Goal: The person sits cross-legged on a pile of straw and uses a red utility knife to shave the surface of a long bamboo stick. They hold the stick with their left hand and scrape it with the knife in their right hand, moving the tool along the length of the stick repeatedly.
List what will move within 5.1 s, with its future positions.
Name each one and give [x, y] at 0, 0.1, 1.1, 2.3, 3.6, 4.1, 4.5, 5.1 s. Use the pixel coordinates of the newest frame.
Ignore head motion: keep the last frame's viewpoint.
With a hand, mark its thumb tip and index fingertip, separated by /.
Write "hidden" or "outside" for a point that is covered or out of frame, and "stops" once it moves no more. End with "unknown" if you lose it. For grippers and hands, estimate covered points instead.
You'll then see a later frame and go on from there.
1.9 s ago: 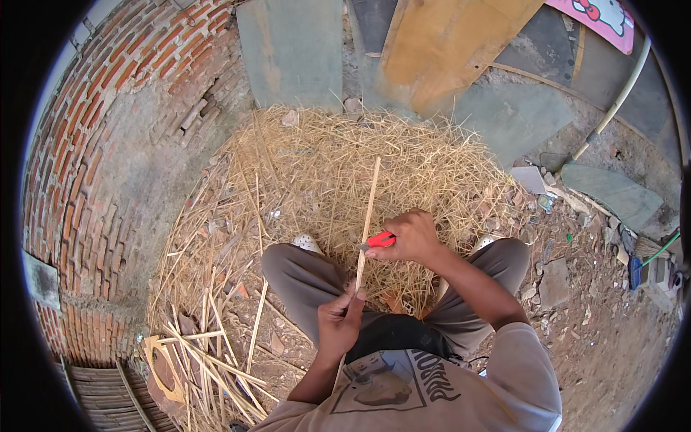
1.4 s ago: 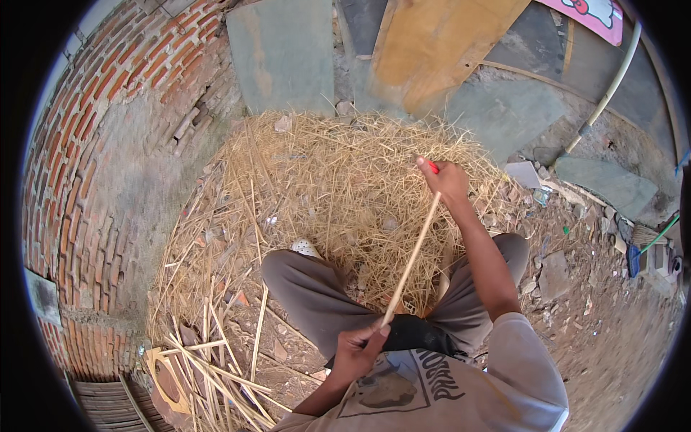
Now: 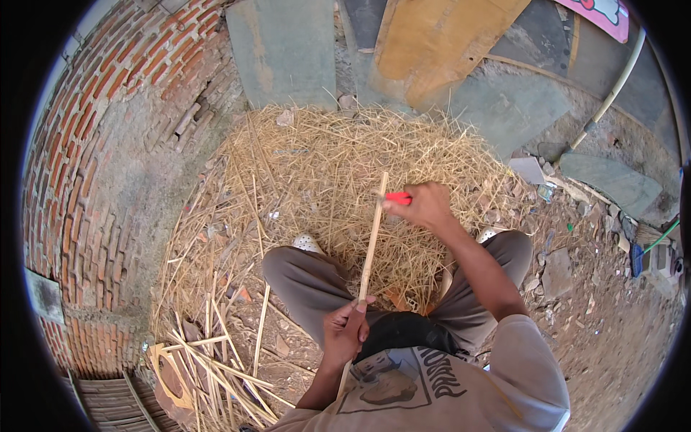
long bamboo stick: [365, 281] [368, 281] [383, 289] [362, 276] [357, 271] [371, 279] [351, 274] [363, 253]
red utility knife: [399, 199] [405, 193] [433, 163] [393, 218] [379, 252] [412, 184] [389, 232] [398, 229]
left hand: [358, 302]/[371, 298] [359, 305]/[373, 301] [368, 322]/[380, 320] [358, 306]/[359, 285] [357, 297]/[358, 275] [368, 313]/[367, 290] [351, 307]/[348, 284] [362, 292]/[359, 269]
right hand: [378, 219]/[408, 211] [386, 202]/[416, 199] [411, 168]/[434, 180] [376, 233]/[407, 219] [368, 262]/[398, 243] [395, 194]/[421, 190] [376, 240]/[400, 229] [380, 242]/[404, 228]

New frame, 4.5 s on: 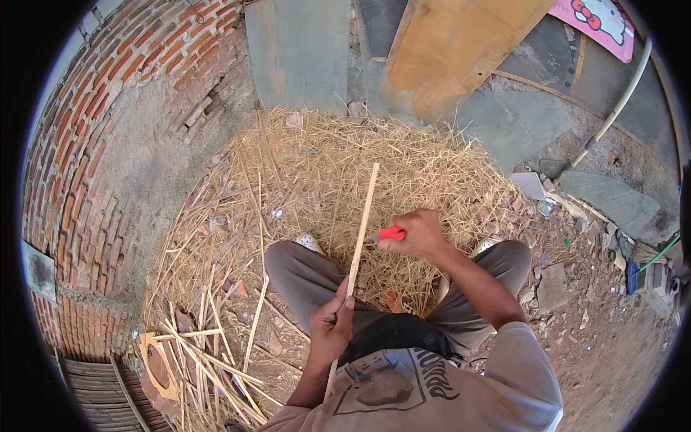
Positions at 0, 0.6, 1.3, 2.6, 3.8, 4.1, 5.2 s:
long bamboo stick: [354, 270] [368, 250] [374, 255] [373, 264] [363, 280] [366, 271] [367, 273]
red utility knife: [393, 233] [402, 230] [405, 220] [406, 216] [423, 200] [395, 227] [390, 250]
left hand: [352, 302]/[351, 280] [364, 288]/[362, 265] [370, 297]/[367, 274] [368, 302]/[368, 284] [359, 315]/[359, 296] [364, 307]/[363, 288] [363, 311]/[362, 290]
right hand: [380, 240]/[403, 231] [384, 240]/[408, 229] [393, 219]/[422, 214] [387, 230]/[416, 224] [405, 203]/[427, 207] [377, 243]/[406, 232] [374, 263]/[405, 248]

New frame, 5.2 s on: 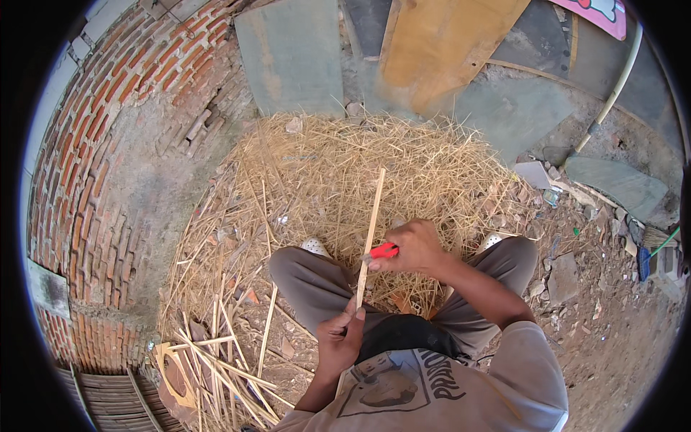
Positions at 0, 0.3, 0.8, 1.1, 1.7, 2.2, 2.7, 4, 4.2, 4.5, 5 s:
long bamboo stick: [363, 275] [362, 273] [365, 282] [367, 284] [358, 276] [360, 273] [366, 284] [364, 288] [387, 294] [355, 279] [359, 272]
red utility knife: [385, 251] [386, 237] [400, 208] [405, 202] [381, 254] [382, 244] [404, 205] [397, 214] [429, 175] [383, 246] [385, 237]
left hand: [361, 313]/[359, 293] [362, 308]/[363, 290] [364, 316]/[364, 297] [364, 320]/[365, 303] [357, 310]/[357, 293] [359, 306]/[357, 288] [364, 317]/[363, 300] [361, 313]/[359, 295] [373, 326]/[372, 309] [354, 308]/[349, 291] [358, 299]/[359, 294]
right hand: [369, 265]/[401, 248] [372, 252]/[405, 232] [383, 223]/[414, 211] [388, 210]/[417, 202] [368, 269]/[395, 249] [369, 263]/[399, 243] [389, 214]/[417, 205] [377, 229]/[403, 223] [408, 174]/[426, 192] [369, 255]/[395, 245] [372, 245]/[400, 232]

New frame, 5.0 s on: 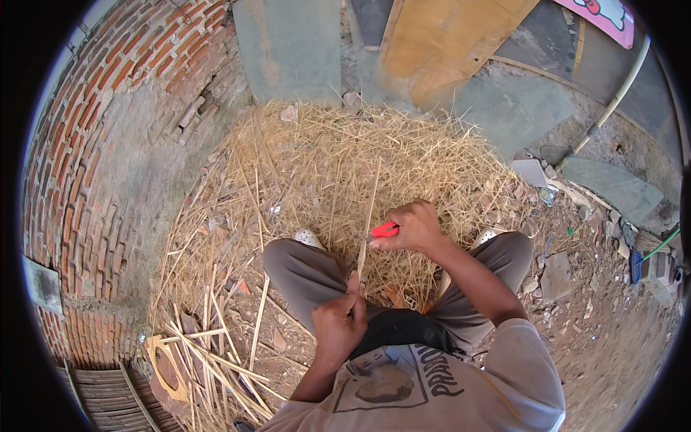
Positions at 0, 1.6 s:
red utility knife: [385, 230] [400, 204]
right hand: [372, 239]/[401, 225] [383, 217]/[410, 205]

